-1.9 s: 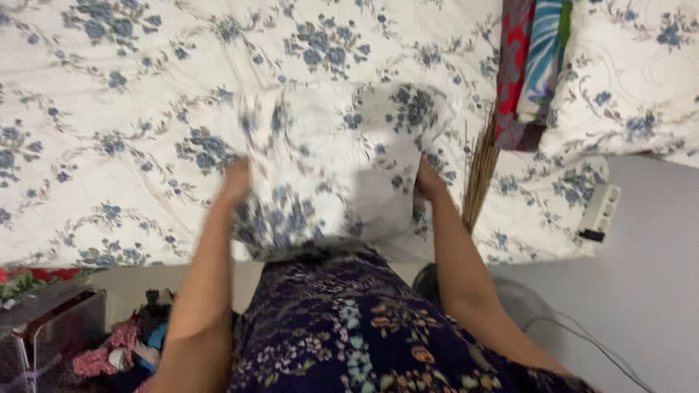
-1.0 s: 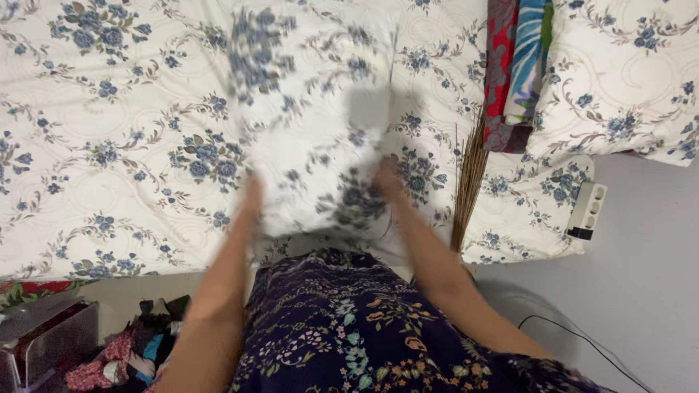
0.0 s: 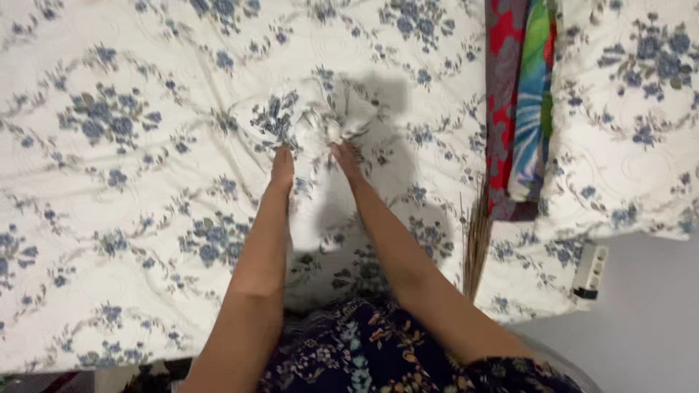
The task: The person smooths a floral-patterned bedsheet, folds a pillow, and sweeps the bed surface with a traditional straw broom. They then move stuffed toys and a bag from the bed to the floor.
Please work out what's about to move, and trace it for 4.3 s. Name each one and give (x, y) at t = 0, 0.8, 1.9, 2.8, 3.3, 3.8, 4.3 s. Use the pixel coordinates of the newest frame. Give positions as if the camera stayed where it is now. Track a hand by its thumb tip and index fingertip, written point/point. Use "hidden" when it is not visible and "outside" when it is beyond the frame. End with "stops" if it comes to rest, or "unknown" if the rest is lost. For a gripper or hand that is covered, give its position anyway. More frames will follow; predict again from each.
white pillow with blue flowers: (319, 180) (328, 173) (356, 162) (362, 181) (337, 193) (345, 181) (346, 200)
left hand: (250, 144)/(245, 137) (256, 148)/(249, 143) (228, 173)/(205, 174) (279, 122)/(286, 107) (306, 181)/(290, 157) (227, 171)/(218, 173) (300, 234)/(316, 238)
right hand: (342, 143)/(340, 146) (403, 144)/(415, 137) (410, 202)/(451, 213) (352, 182)/(364, 152) (342, 189)/(356, 159) (416, 194)/(432, 192) (414, 220)/(417, 210)

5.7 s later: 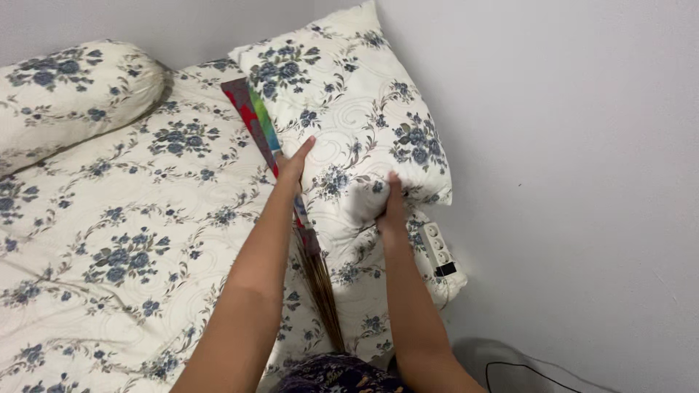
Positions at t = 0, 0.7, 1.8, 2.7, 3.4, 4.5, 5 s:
white pillow with blue flowers: (347, 126) (344, 116) (407, 125) stops
long floral bolster: (71, 98) (71, 98) (71, 98) (87, 117) (151, 248) (195, 369) (189, 371)
straw hand broom: (321, 295) (321, 295) (321, 295) hidden hidden (344, 270) (291, 245)
left hand: (316, 142)/(282, 143) (323, 149)/(279, 148) (148, 246)/(135, 237) (155, 249)/(132, 213) (134, 277)/(162, 255) outside (246, 364)/(219, 345)
right hand: (395, 174)/(383, 176) (383, 161)/(367, 165) (201, 214)/(194, 217) (123, 119)/(115, 111) (170, 282)/(176, 287) (352, 304)/(363, 288) (320, 275)/(327, 260)

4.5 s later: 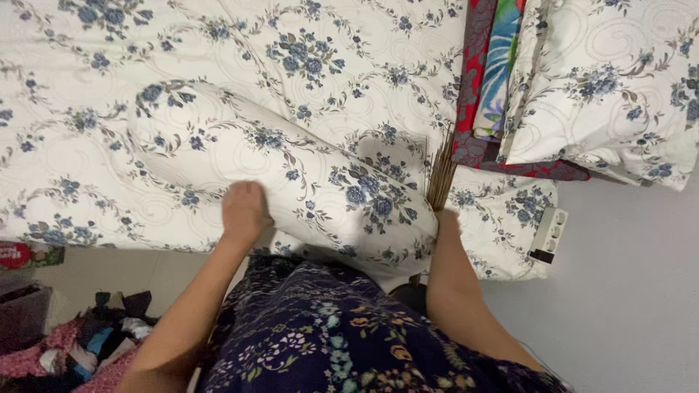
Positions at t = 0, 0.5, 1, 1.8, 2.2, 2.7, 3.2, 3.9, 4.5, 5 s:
long floral bolster: (284, 175) (282, 172) (284, 98) (310, 161) (306, 164) (305, 145) (307, 130) (311, 166) (303, 184) (317, 185)
straw hand broom: (441, 186) (439, 121) (240, 141) (289, 136) (450, 113) (262, 149) (474, 162) (417, 222) stops
left hand: (278, 224)/(266, 197) (338, 196)/(321, 167) (263, 186)/(229, 133) (301, 182)/(271, 150) (304, 169)/(288, 155) (292, 205)/(289, 189) (312, 181)/(299, 163) (314, 147)/(312, 127) (290, 166)/(278, 135) (319, 182)/(312, 157)
right hand: (427, 218)/(444, 213) (439, 170)/(455, 160) (322, 176)/(321, 171) (356, 183)/(361, 179) (432, 156)/(438, 162) (326, 168)/(330, 176) (446, 199)/(454, 202) (331, 167)/(337, 141) (355, 170)/(365, 145) (325, 188)/(328, 158)

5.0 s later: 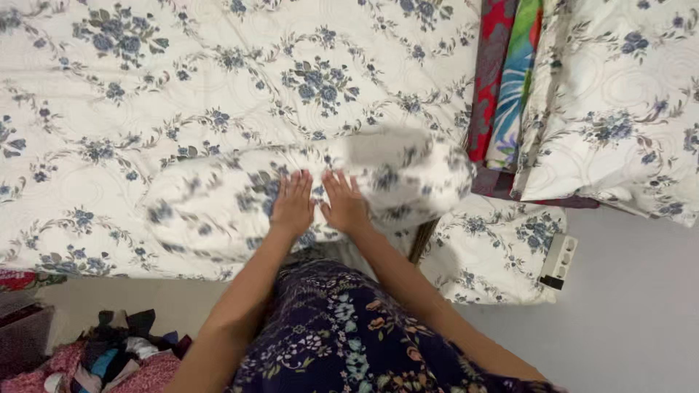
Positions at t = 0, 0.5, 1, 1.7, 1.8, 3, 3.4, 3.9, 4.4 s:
long floral bolster: (311, 194) (282, 183) (325, 189) (340, 186) (332, 190) (259, 187) (264, 186) (273, 174) (254, 180)
left hand: (314, 193)/(309, 167) (157, 161)/(129, 141) (198, 189)/(170, 166) (253, 211)/(248, 188) (241, 208)/(238, 185) (353, 192)/(349, 164) (314, 190)/(290, 136) (273, 202)/(255, 179) (344, 195)/(332, 154)
right hand: (320, 198)/(325, 168) (249, 167)/(258, 126) (236, 191)/(235, 163) (272, 200)/(264, 180) (284, 180)/(274, 160) (388, 139)/(397, 115) (392, 175)/(429, 137) (424, 190)/(431, 176) (401, 163)/(420, 143)

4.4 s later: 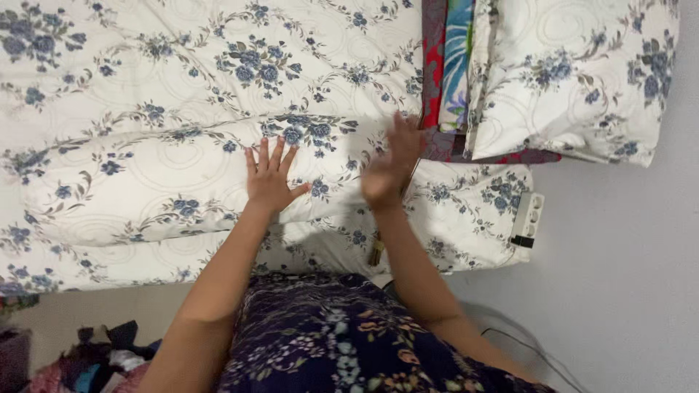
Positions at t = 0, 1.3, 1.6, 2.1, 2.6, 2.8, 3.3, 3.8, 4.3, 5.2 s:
long floral bolster: (213, 180) (263, 200) (274, 205) (255, 209) (254, 214) (245, 205) (248, 201) (266, 199) (276, 138) (299, 107)
left hand: (311, 184)/(293, 143) (188, 212)/(161, 189) (104, 218)/(59, 196) (149, 207)/(113, 184) (255, 197)/(240, 168) (71, 185)/(23, 170) (65, 218)/(81, 215) (189, 251)/(230, 234) (280, 212)/(240, 192) (230, 202)/(243, 200)
right hand: (361, 145)/(378, 122) (214, 190)/(213, 159) (197, 216)/(186, 189) (175, 204)/(175, 167) (277, 188)/(282, 162) (408, 152)/(408, 139) (418, 149)/(419, 145) (312, 190)/(339, 169) (291, 174)/(289, 175) (370, 138)/(382, 131)

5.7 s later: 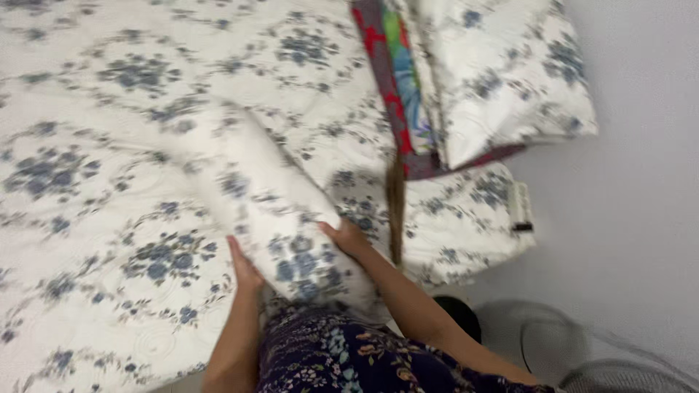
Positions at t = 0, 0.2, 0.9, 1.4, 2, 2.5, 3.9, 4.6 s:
long floral bolster: (268, 202) (268, 204) (599, 4) (610, 38) (587, 60) hidden hidden hidden
straw hand broom: (395, 207) (395, 207) (395, 207) (395, 207) (355, 199) (306, 250) (306, 151) (356, 114)
left hand: (228, 239)/(246, 231) (245, 222)/(248, 207) (518, 17)/(510, 17) (397, 160)/(393, 158) (260, 298)/(235, 282) (204, 320)/(199, 323) (233, 281)/(221, 259) (215, 230)/(202, 210)
right hand: (321, 225)/(332, 221) (338, 221)/(345, 212) outside (508, 49)/(526, 24) (394, 242)/(400, 227) (346, 277)/(347, 259) (326, 201)/(330, 184) (333, 154)/(333, 155)

